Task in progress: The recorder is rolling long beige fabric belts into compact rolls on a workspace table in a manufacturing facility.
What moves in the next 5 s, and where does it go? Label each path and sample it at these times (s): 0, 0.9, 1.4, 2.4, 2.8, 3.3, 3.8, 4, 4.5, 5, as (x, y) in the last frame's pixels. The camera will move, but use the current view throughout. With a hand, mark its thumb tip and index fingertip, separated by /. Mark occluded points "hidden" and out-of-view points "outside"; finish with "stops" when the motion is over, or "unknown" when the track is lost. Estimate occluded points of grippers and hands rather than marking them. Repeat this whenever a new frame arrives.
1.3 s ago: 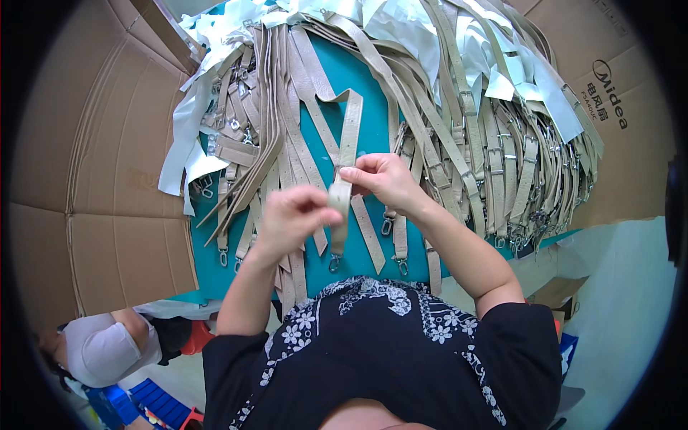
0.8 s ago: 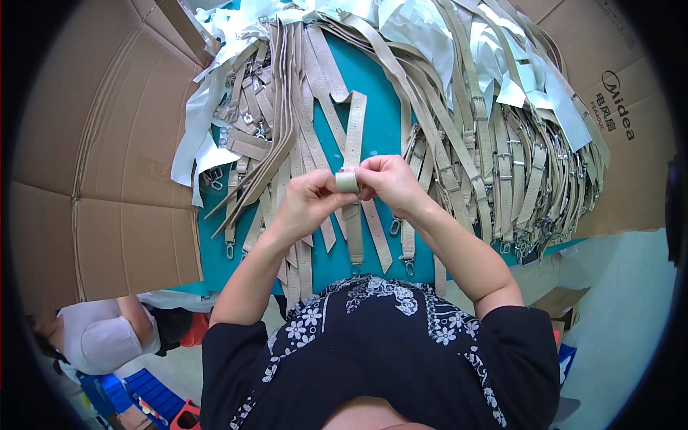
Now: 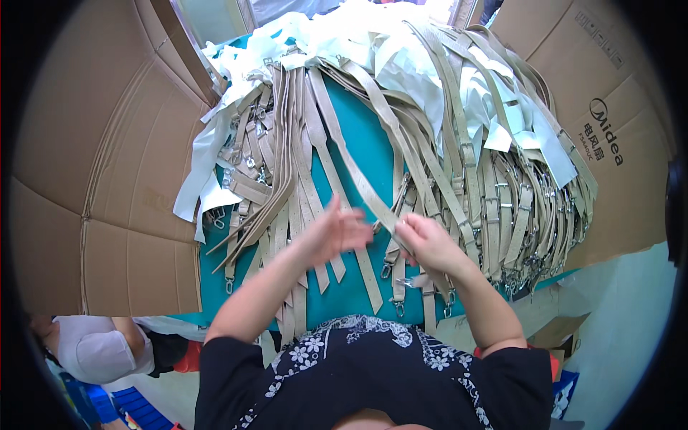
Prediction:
beige belt with buckle and clasp: (378, 206) (393, 141) (408, 170) stops
long beige strap with pointed end: (334, 185) (334, 185) (355, 160) (367, 175) (370, 182) (367, 179) (372, 183) (370, 192) (362, 207) (347, 211)
short beige buckle strap with clasp: hidden hidden hidden (257, 134) (242, 132) (331, 244) (342, 254) (341, 257) (362, 239) (360, 247)
left hand: (343, 199)/(367, 217) (329, 71)/(326, 69) (294, 115)/(290, 102) (255, 129)/(249, 132) (246, 122)/(252, 117) (329, 252)/(340, 248) (346, 263)/(352, 257) (347, 263)/(351, 250) (364, 244)/(363, 233) (368, 251)/(361, 247)
right hand: (399, 228)/(398, 235) (393, 143)/(401, 129) (345, 143)/(354, 139) (388, 277)/(381, 282) (415, 224)/(399, 227) (398, 182)/(385, 193) (373, 220)/(367, 229) (355, 253)/(348, 242) (363, 306)/(383, 246) (402, 244)/(375, 242)

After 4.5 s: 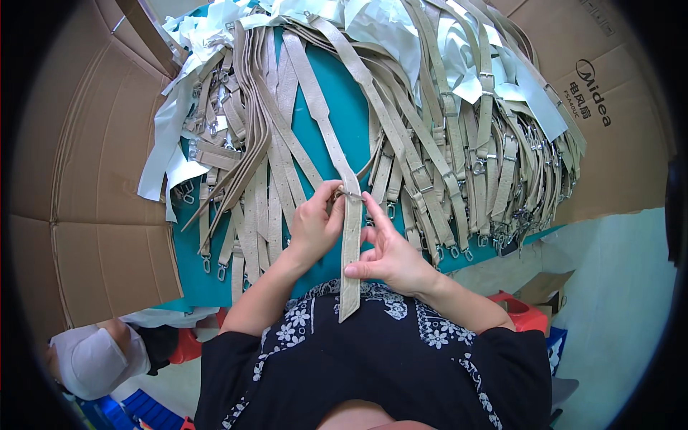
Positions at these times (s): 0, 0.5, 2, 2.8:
long beige strap with pointed end: (340, 161) (321, 167) (335, 143) (333, 145)
short beige buckle strap with clasp: (342, 195) (341, 203) (330, 229) (333, 240)
left hand: (344, 199)/(342, 188) (350, 205)/(342, 203) (319, 197)/(308, 191) (331, 214)/(316, 207)
right hand: (350, 267)/(365, 200) (386, 196)/(356, 196) (327, 185)/(334, 195) (324, 188)/(329, 197)

